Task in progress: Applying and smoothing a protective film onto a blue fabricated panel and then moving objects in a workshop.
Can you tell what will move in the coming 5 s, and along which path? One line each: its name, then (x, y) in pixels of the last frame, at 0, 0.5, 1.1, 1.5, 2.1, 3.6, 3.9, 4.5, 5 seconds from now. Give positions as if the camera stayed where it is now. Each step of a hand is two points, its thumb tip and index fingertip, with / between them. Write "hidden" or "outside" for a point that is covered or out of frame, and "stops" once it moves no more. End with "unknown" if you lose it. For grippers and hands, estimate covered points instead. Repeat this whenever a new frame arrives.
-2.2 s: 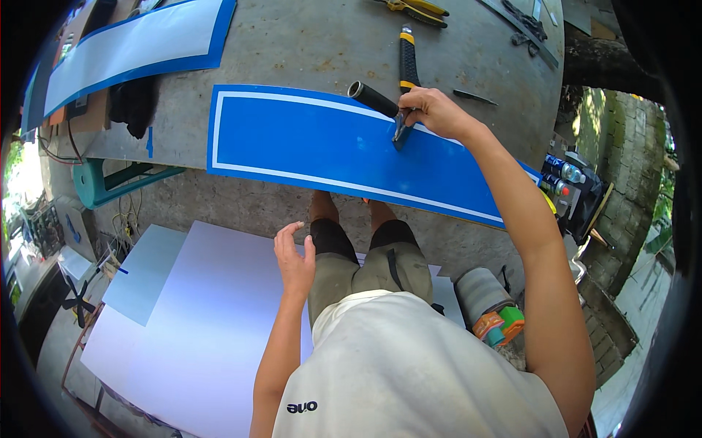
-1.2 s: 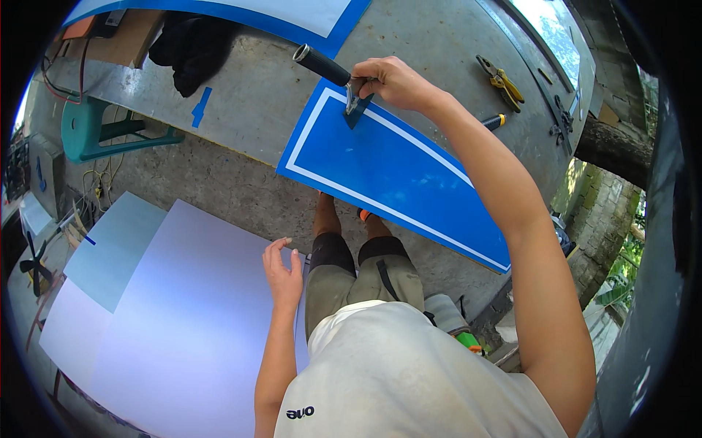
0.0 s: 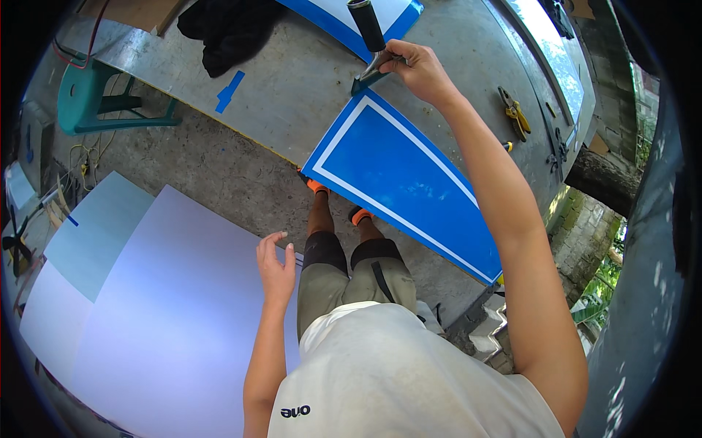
black-handled squeegee: (376, 53) (400, 68) (391, 93) (411, 80) (361, 108) (418, 200) (444, 224) (351, 172) (307, 140)
left hand: (289, 248)/(283, 237) (300, 239)/(293, 226) (326, 194)/(314, 163) (323, 200)/(307, 173) (329, 244)/(313, 227) (389, 252)/(371, 235) (435, 252)/(410, 230) (377, 254)/(353, 239) (351, 253)/(332, 238)
right hand: (385, 68)/(378, 60) (397, 92)/(398, 83) (377, 111)/(383, 107) (392, 91)/(401, 90) (381, 112)/(368, 105) (426, 215)/(420, 206) (450, 235)/(446, 228) (370, 187)/(363, 175) (328, 153)/(318, 140)

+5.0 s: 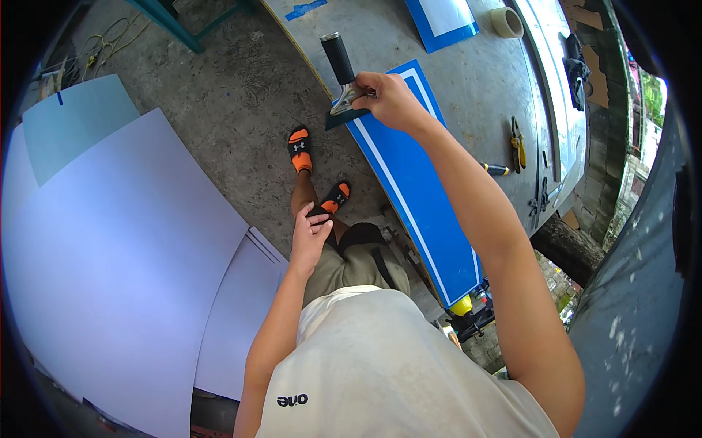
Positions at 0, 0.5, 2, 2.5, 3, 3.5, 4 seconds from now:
black-handled squeegee: (346, 85) (348, 89) (433, 294) (439, 311) (438, 315) (440, 318) (437, 323)
left hand: (331, 223)/(313, 205) (325, 220)/(311, 203) (361, 221)/(338, 203) (352, 239)/(336, 217) (340, 244)/(331, 223) (334, 245)/(327, 225) (327, 246)/(321, 226)
right hand: (358, 104)/(355, 90) (364, 108)/(358, 95) (420, 280)/(417, 281) (430, 298)/(426, 300) (430, 301)/(425, 303) (433, 305)/(430, 307) (429, 312)/(429, 312)

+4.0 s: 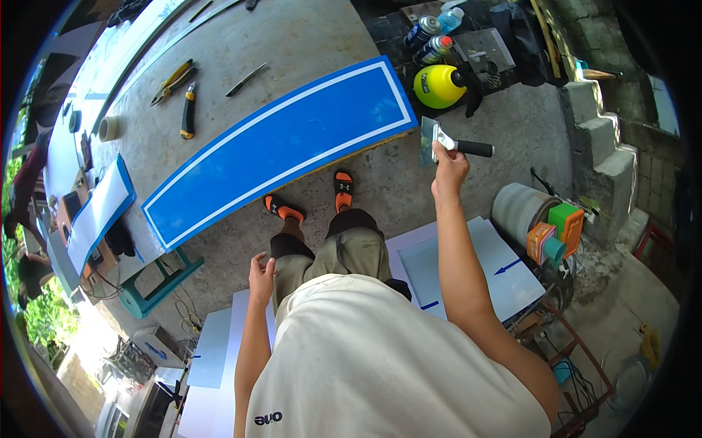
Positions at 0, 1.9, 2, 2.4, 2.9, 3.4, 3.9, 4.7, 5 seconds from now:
black-handled squeegee: (451, 143) (218, 78) stops
black cloth: (118, 239) (160, 261) (164, 255) (230, 152) (355, 89) (403, 95) (352, 114) (203, 165) (177, 178)
left hand: (273, 259)/(265, 252) (148, 298)/(125, 283) (150, 296)/(128, 281) (216, 228)/(192, 211) (200, 224)/(179, 212) (214, 245)/(197, 237) (235, 267)/(225, 261) (235, 302)/(233, 299) (231, 309)/(230, 305)
right hand: (439, 143)/(444, 142) (131, 255)/(138, 234) (134, 251)/(140, 228) (217, 196)/(205, 176) (334, 118)/(332, 93) (390, 119)/(388, 94) (336, 136)/(335, 115) (195, 211)/(179, 197) (162, 208)/(150, 196)

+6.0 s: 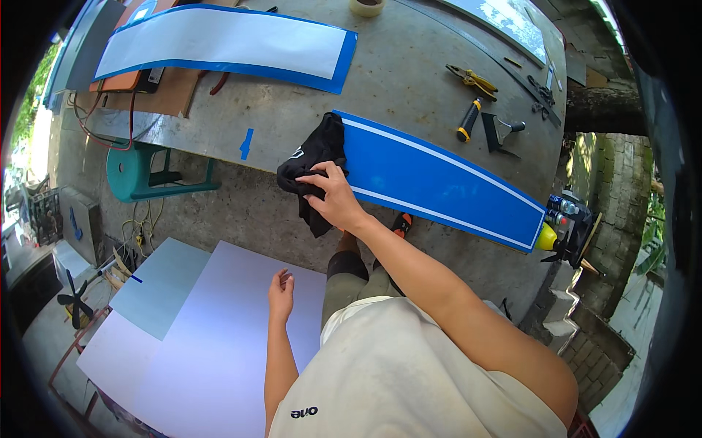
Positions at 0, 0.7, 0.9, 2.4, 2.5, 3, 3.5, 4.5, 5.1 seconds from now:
blue panel with white border and white back: (433, 182) (433, 182) (433, 182) (433, 182) (437, 184) (456, 184) (479, 172) (339, 139) (354, 178)
black cloth: (315, 170) (393, 152) (426, 182) (537, 155) (537, 155) (537, 155) (537, 155) (560, 209) (623, 221)
left hand: (291, 276)/(286, 269) (297, 277)/(291, 269) (318, 273)/(313, 265) (384, 267)/(369, 257) (393, 262)/(377, 251) (450, 242)/(472, 212) (485, 201)/(507, 191) (446, 310)/(433, 289) (384, 391)/(384, 382)
right hand: (311, 199)/(302, 181) (395, 177)/(396, 156) (432, 208)/(435, 190) (527, 231)/(532, 233) (521, 238)/(520, 241) (552, 246)/(542, 246) (586, 241)/(573, 241) (552, 220)/(564, 209) unknown

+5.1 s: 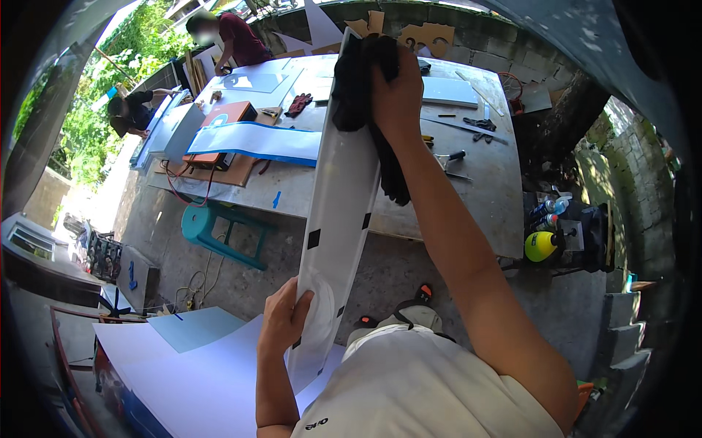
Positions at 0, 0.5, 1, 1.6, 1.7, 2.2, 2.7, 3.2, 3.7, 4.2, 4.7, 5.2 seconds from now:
blue panel with white border and white back: (338, 219) (283, 195) (236, 151) (176, 186) (162, 182) (148, 247) (143, 315) (167, 303) (162, 313) (159, 307) (130, 287) (106, 283)
black cloth: (367, 99) (345, 216) (318, 266) (356, 261) (373, 271) (500, 235) (411, 229) (332, 206) (339, 178) hidden hidden hidden
left hand: (310, 293)/(309, 281) (250, 266)/(254, 257) (216, 190)/(216, 179) (182, 167)/(169, 170) (164, 165)/(153, 171) (132, 237)/(127, 239) (137, 304)/(132, 304) (151, 299)/(148, 295) (145, 308)/(142, 307) (143, 311)/(144, 311) (110, 287)/(111, 287) (91, 276)/(91, 276)
right hand: (371, 67)/(385, 49) (348, 210)/(346, 192) (311, 250)/(302, 223) (347, 295)/(334, 281) (366, 295)/(355, 282) (529, 205)/(538, 196) (398, 238)/(404, 225) (335, 209)/(327, 200) (316, 191)/(313, 177) (213, 234)/(211, 228) (220, 234)/(222, 221) (216, 235)/(229, 220)

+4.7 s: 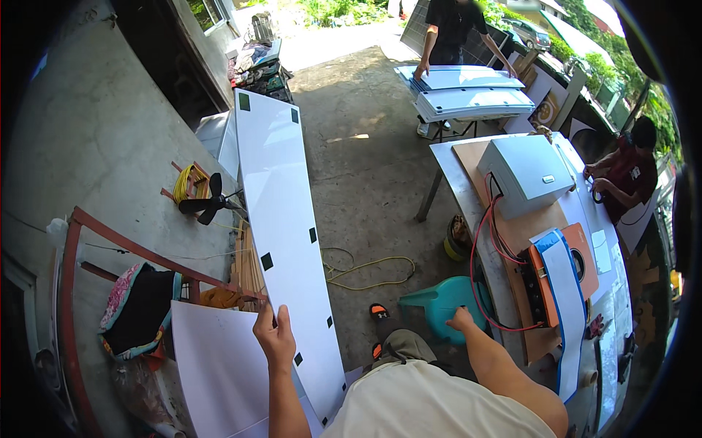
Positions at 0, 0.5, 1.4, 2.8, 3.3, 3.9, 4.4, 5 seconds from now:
blue panel with white border and white back: (288, 252) (253, 148) (244, 78) (284, 47) (292, 34) (300, 28) (302, 23) (299, 21)
teal plastic stool: (452, 309) (448, 310) (394, 185) (376, 88) (371, 70) (363, 47) (354, 36) (332, 26)
left hand: (281, 307)/(281, 300) (241, 189)/(241, 184) (237, 100)/(238, 100) (279, 53)/(278, 54) (286, 38)/(286, 39) (296, 31)/(295, 32) (298, 24)/(298, 25) (296, 21)/(295, 21)
right hand: (446, 326)/(458, 310) (440, 315)/(461, 315) (389, 196)/(409, 194) (374, 91)/(386, 90) (368, 71)/(378, 72) (363, 46)/(371, 46) (353, 36)/(359, 36) (331, 27)/(334, 26)

